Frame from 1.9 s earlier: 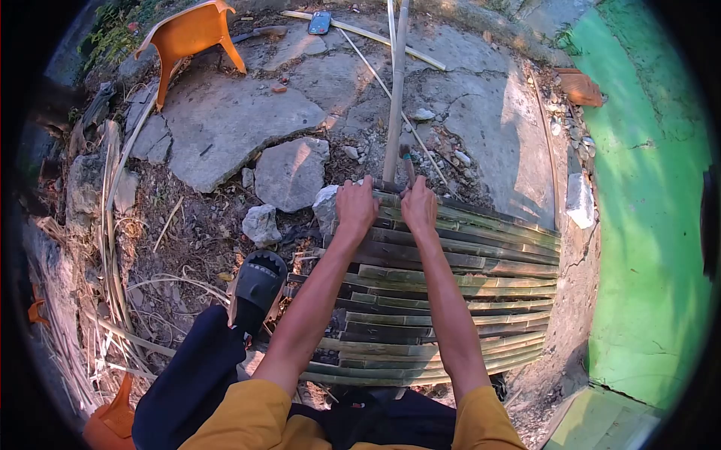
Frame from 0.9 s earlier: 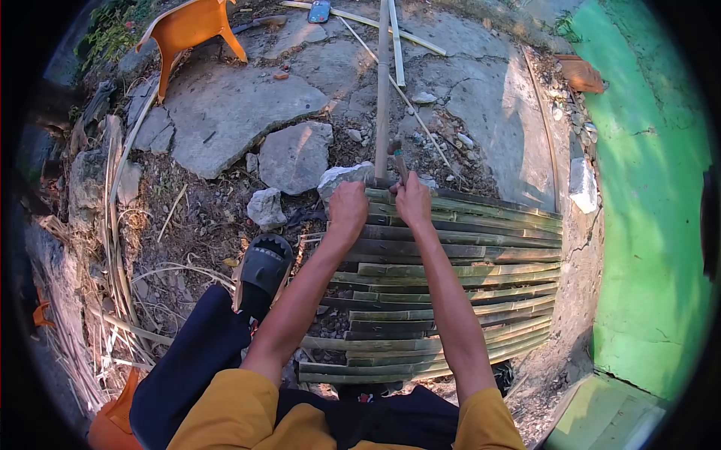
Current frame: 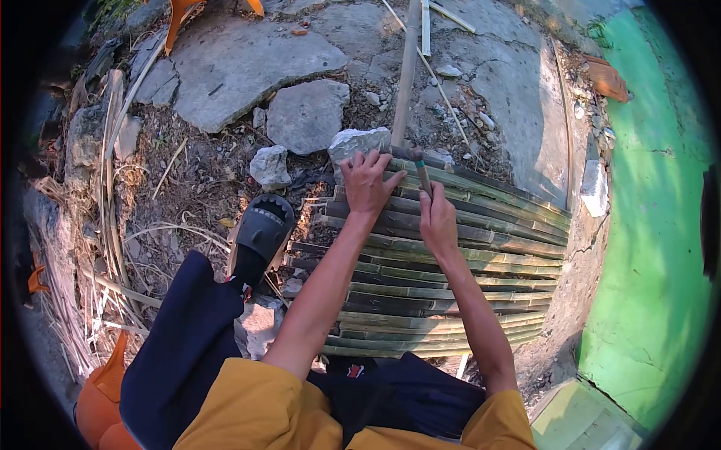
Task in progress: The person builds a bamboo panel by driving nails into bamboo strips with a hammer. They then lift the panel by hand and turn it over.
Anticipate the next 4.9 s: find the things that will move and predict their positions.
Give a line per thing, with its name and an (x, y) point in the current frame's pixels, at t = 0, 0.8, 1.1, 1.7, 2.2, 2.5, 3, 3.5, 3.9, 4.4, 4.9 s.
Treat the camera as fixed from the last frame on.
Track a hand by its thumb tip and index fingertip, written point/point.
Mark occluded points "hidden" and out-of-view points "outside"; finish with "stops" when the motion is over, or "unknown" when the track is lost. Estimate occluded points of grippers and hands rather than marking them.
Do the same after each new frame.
hammer with teal handle: (427, 187) (421, 189) (430, 192) (423, 181) (450, 151) (434, 147) (427, 128) (427, 128) (421, 128) (413, 137) (409, 132)
bamboo slat panel: (439, 256) (439, 256) (439, 256) (439, 256) (439, 256) (439, 256) (442, 247) (443, 252) (440, 252) (439, 259) (424, 264)
left hand: (402, 171)/(388, 159) (400, 181)/(387, 158) (397, 186)/(384, 161) (399, 184)/(386, 160) (351, 144)/(332, 133) (350, 145)/(333, 136) (347, 146)/(331, 137) (346, 162)/(328, 164) (347, 157)/(330, 186) (370, 178)/(337, 186) (401, 195)/(372, 148)
right hand: (422, 189)/(425, 182) (418, 193)/(421, 187) (422, 193)/(426, 189) (414, 189)/(422, 191) (436, 155)/(452, 155) (417, 156)/(430, 155) (401, 118)/(415, 115) (401, 118)/(417, 115) (396, 118)/(412, 116) (388, 123)/(404, 121) (389, 127)/(406, 125)

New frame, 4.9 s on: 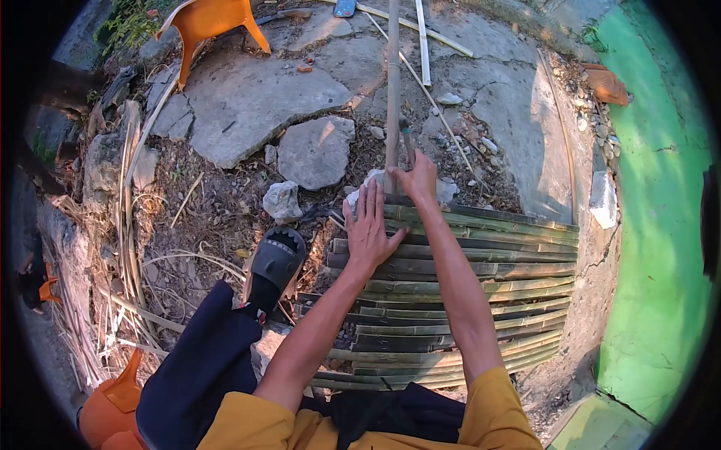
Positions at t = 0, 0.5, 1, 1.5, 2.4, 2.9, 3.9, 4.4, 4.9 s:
hammer with teal handle: (412, 164) (412, 236) (410, 233) (420, 224) (411, 235) (443, 235) (391, 241) stops
left hand: (407, 226)/(376, 182) (407, 238)/(376, 183) (408, 236)/(377, 183) (410, 240)/(379, 185) (408, 240)/(377, 187) (408, 241)/(377, 184) (388, 236)/(372, 189) stops
right hand: (393, 160)/(409, 157) (414, 242)/(413, 233) (412, 235)/(414, 227) (415, 231)/(418, 228) (406, 236)/(415, 238) (436, 217)/(432, 218) (391, 248)/(394, 224) (389, 251)/(392, 228) (393, 247)/(397, 225)

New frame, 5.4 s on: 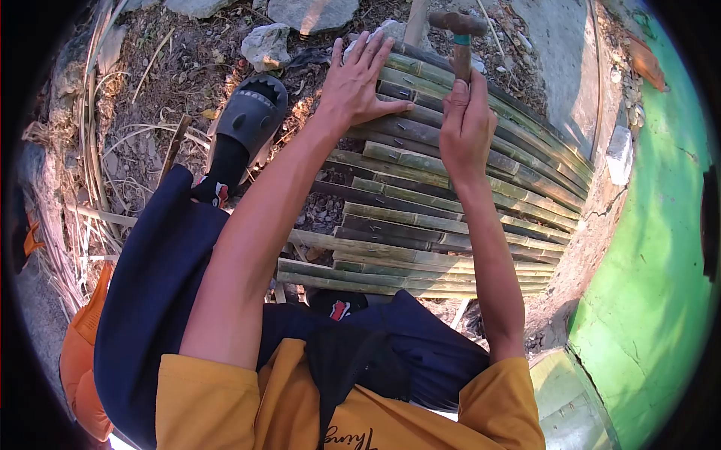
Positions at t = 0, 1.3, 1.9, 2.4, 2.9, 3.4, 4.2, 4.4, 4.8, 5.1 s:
hammer with teal handle: (462, 73) (446, 93) (446, 86) (439, 97) (528, 136) (497, 345) (445, 362) stops
right hand: (457, 78)/(458, 63) (443, 97)/(449, 76) (435, 95)/(446, 65) (433, 103)/(441, 75) (504, 137)/(507, 118) (483, 332)/(486, 330) (492, 320)/(493, 317) (487, 308)/(490, 306) (490, 318)/(498, 318) (510, 324)/(516, 325)

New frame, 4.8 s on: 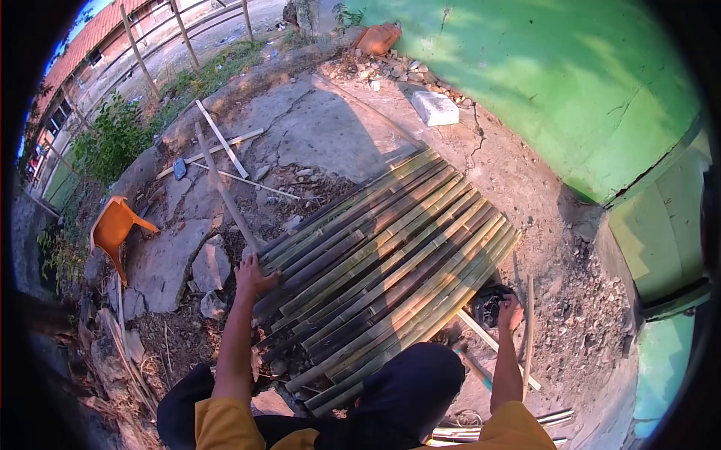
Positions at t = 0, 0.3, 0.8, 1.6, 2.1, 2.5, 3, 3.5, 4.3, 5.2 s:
small metal nail: hidden hidden (454, 243) (391, 294) (404, 294) (371, 273) (259, 247) (253, 249) (252, 251) (261, 252)
left hand: (278, 272)/(251, 249) (269, 271)/(251, 248) (222, 222)/(210, 208) (276, 341)/(268, 323) (277, 338)/(267, 331) (265, 305)/(259, 304) (250, 259)/(250, 256) (250, 258)/(248, 257) (254, 255)/(248, 250) (260, 251)/(254, 249)
right hand: (503, 300)/(507, 293) (511, 283)/(517, 276) (454, 241)/(456, 234) (392, 302)/(392, 289) (403, 302)/(403, 288) (370, 269)/(368, 267) (259, 245)/(260, 241) (253, 246)/(254, 244) (251, 248)/(250, 246) (372, 218)/(372, 212)

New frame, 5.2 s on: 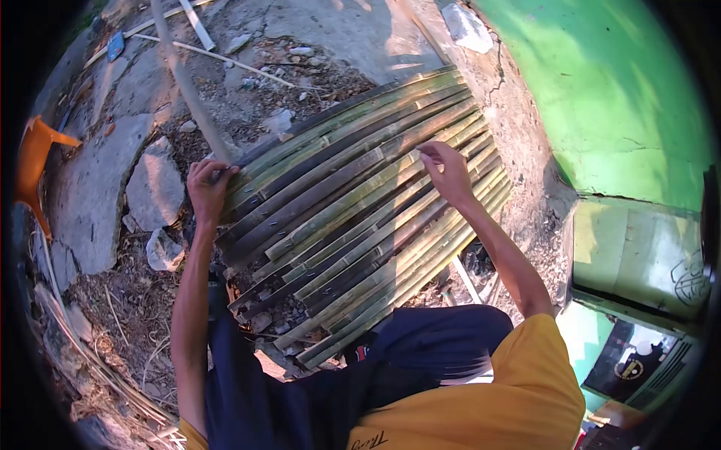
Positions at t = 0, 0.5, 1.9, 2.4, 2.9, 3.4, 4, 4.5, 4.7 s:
right hand: (423, 151)/(422, 141) (444, 289)/(455, 287) (236, 187)/(238, 168) (240, 187)/(244, 174) (240, 188)/(244, 174) (241, 186)/(244, 174) (234, 181)/(235, 166) (241, 183)/(243, 175) (234, 181)/(241, 176)

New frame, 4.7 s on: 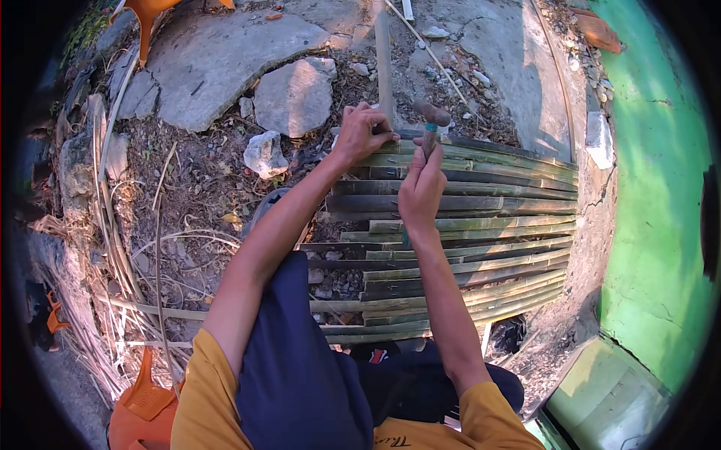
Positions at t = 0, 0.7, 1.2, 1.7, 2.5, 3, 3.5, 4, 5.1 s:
hammer with teal handle: (424, 161) (415, 175) (419, 179) (403, 186) (406, 178) (419, 175) (421, 181) (430, 183) (417, 145)
left hand: (395, 137)/(383, 132) (396, 137)/(383, 132) (394, 138)/(385, 126) (383, 155)/(376, 129) (377, 157)/(374, 132) (374, 154)/(374, 133) (374, 149)/(374, 130) (388, 126)/(384, 124) (386, 125)/(394, 117)
right hand: (410, 148)/(414, 147) (409, 151)/(412, 157) (415, 153)/(414, 151) (403, 163)/(405, 155) (401, 153)/(405, 160) (423, 150)/(416, 155) (422, 154)/(416, 157) (426, 160)/(423, 165) (398, 127)/(407, 118)

